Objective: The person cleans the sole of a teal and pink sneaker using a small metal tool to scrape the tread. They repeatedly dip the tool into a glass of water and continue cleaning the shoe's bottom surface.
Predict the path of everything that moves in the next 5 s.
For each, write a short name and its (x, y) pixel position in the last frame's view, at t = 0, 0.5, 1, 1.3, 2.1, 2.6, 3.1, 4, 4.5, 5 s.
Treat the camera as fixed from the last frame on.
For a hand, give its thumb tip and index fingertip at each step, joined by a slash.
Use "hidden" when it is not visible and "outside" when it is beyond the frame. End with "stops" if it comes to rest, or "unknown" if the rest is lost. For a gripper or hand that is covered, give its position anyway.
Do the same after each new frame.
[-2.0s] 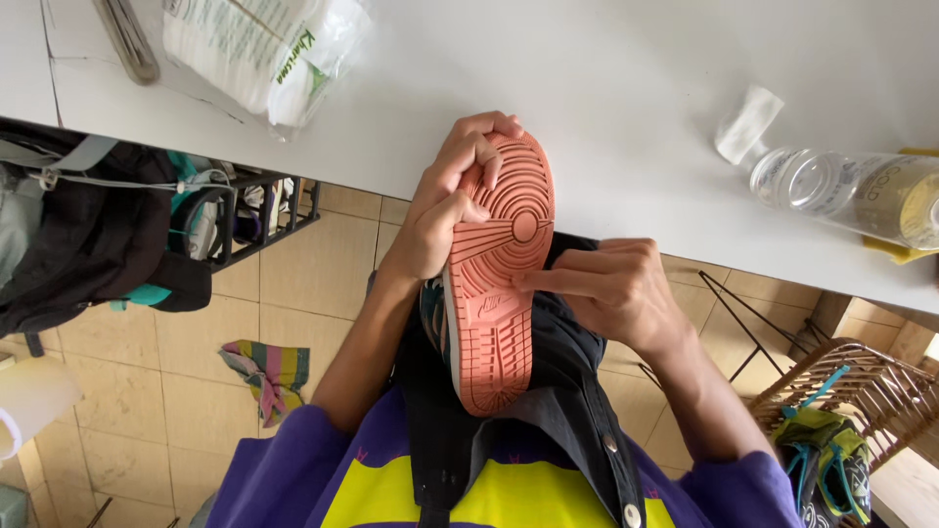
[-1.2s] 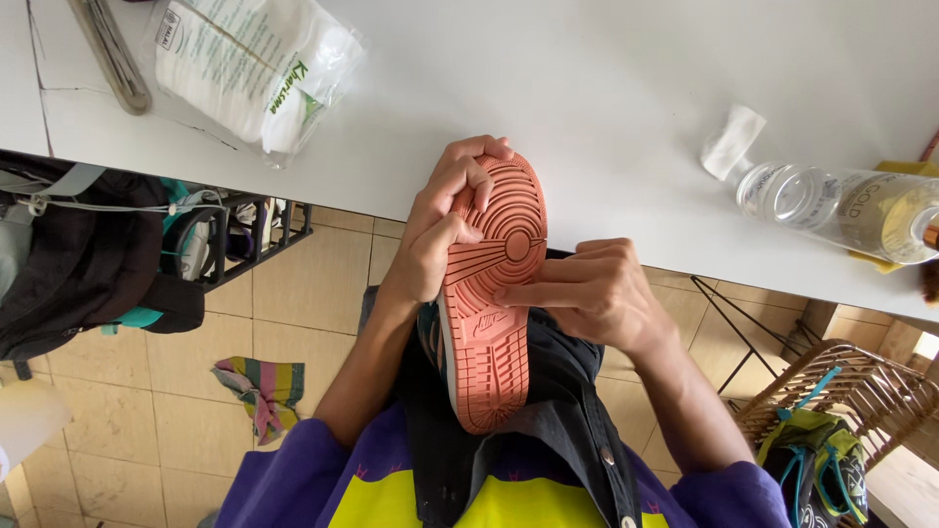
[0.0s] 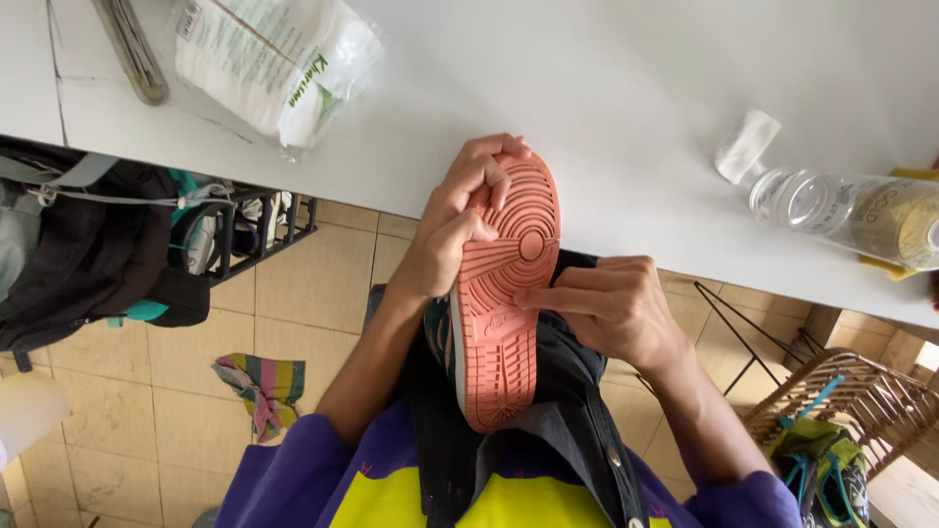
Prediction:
right hand: (549, 278)/(519, 299) (531, 282)/(497, 291) (537, 289)/(495, 285) (530, 280)/(492, 275) (526, 275)/(496, 290) (511, 274)/(489, 280) (531, 273)/(498, 286) (549, 280)/(522, 301) (568, 284)/(541, 300) (571, 288)/(549, 307)

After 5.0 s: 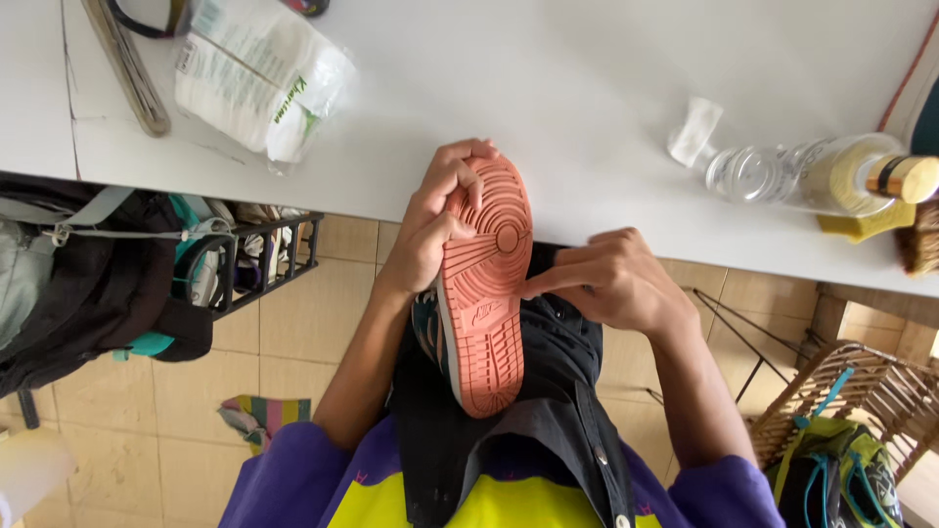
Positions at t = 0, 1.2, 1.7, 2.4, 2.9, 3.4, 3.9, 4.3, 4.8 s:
small dirty white cotton wad: hidden (525, 231) (531, 227) (526, 230) (516, 241) (493, 253) (472, 265) (456, 274) (462, 289)
left hand: (473, 225)/(475, 209) (526, 250)/(521, 227) (526, 247)/(517, 222) (516, 236)/(519, 227) (517, 251)/(510, 240) (479, 196)/(512, 196) (472, 204)/(490, 219) (469, 201)/(483, 222) (468, 200)/(482, 221)
right hand: (544, 272)/(524, 290) (530, 234)/(532, 227) (542, 229)/(536, 218) (547, 233)/(536, 233) (523, 243)/(513, 243) (517, 288)/(491, 300) (510, 283)/(478, 290) (504, 276)/(470, 280) (496, 281)/(473, 290)

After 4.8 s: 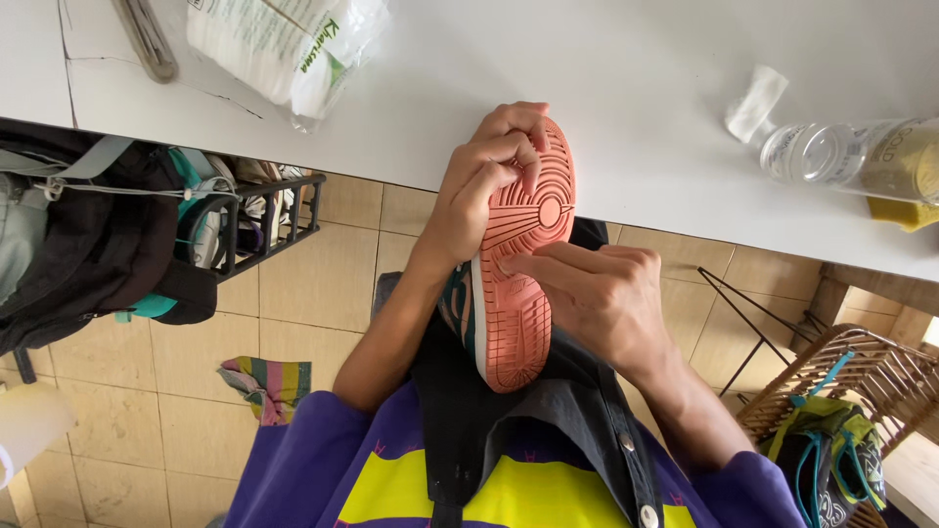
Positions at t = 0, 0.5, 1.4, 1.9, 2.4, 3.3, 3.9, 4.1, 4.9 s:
small dirty white cotton wad: (503, 267) (492, 250) (504, 260) (502, 248) (503, 247) (506, 265) hidden hidden (518, 268)
right hand: (541, 260)/(515, 269) (520, 247)/(501, 254) (529, 253)/(503, 258) (533, 247)/(510, 256) (541, 239)/(508, 253) (540, 242)/(506, 263) (549, 251)/(509, 265) (560, 264)/(514, 270) (559, 270)/(525, 267)

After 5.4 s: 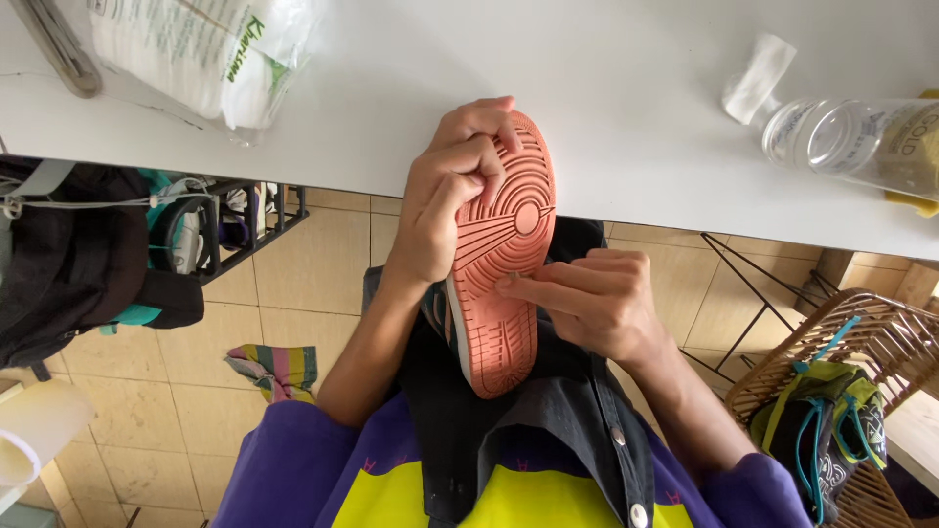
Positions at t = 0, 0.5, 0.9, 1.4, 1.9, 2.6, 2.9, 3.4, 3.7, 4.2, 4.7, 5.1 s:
small dirty white cotton wad: (505, 282) (483, 276) (489, 274) (488, 281) (473, 266) (467, 286) (464, 286) (481, 293) (474, 286) (467, 282) (472, 282) (474, 285)
right hand: (551, 264)/(504, 281) (524, 253)/(485, 272) (545, 245)/(489, 275) (532, 248)/(489, 277) (510, 248)/(480, 266) (510, 279)/(476, 287) (497, 279)/(469, 284) (531, 277)/(481, 288) (510, 278)/(477, 284) (509, 274)/(473, 280) stops

